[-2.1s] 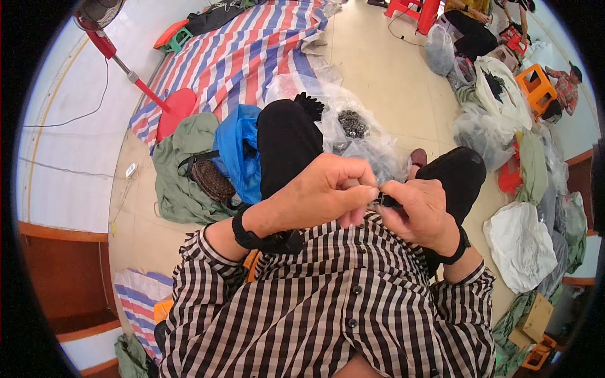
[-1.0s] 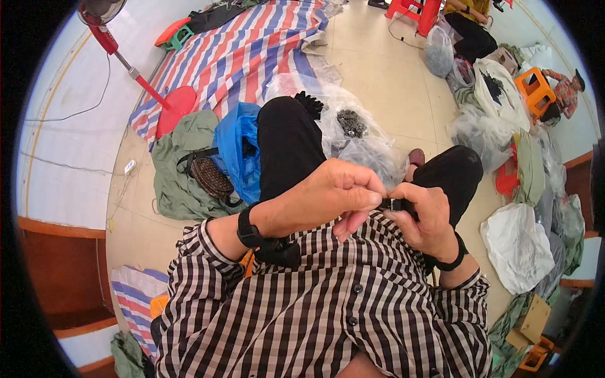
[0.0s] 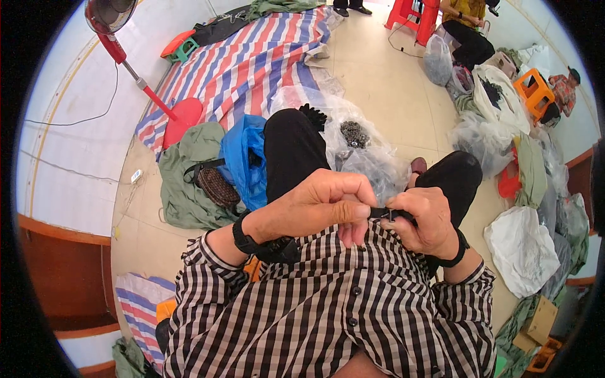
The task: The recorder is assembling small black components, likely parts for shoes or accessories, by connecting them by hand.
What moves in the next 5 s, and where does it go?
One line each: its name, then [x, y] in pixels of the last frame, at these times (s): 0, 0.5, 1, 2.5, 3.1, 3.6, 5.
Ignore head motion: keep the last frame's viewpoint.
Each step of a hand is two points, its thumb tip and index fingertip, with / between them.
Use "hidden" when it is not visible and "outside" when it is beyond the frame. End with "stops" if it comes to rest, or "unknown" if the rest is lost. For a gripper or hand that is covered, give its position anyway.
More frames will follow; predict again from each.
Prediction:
small black strap with metal buckle: [386, 214] [377, 212] [377, 209] [370, 212] [369, 212] [372, 210] [368, 217]
left hand: [367, 208]/[371, 213] [356, 202]/[366, 207] [356, 204]/[358, 205] [360, 215]/[361, 213] [360, 215]/[359, 211] [363, 214]/[356, 211] [362, 222]/[362, 224]
right hand: [382, 221]/[392, 200] [378, 219]/[384, 199] [379, 218]/[383, 198] [373, 222]/[379, 203] [379, 217]/[380, 208] [379, 215]/[385, 210] [376, 222]/[376, 215]

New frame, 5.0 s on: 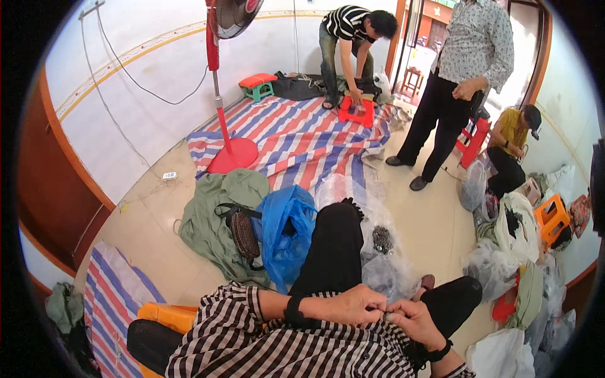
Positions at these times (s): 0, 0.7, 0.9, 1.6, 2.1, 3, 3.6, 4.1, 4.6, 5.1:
small black strap with metal buckle: [384, 313] [398, 298] [397, 300] [396, 304] [401, 315] [409, 321] [404, 318] [401, 319] [398, 318] [396, 318]
left hand: [378, 315]/[377, 317] [388, 293]/[389, 301] [389, 297]/[389, 304] [389, 301]/[390, 308] [393, 309]/[396, 317] [399, 320]/[396, 315] [398, 319]/[392, 320] [395, 318]/[389, 322] [386, 318]/[390, 314] [382, 319]/[390, 313]
right hand: [388, 318]/[389, 313] [398, 306]/[400, 291] [398, 307]/[401, 289] [394, 312]/[400, 295] [398, 320]/[407, 305] [405, 323]/[418, 311] [400, 321]/[412, 312] [398, 321]/[409, 311] [395, 321]/[407, 311] [390, 322]/[404, 311]

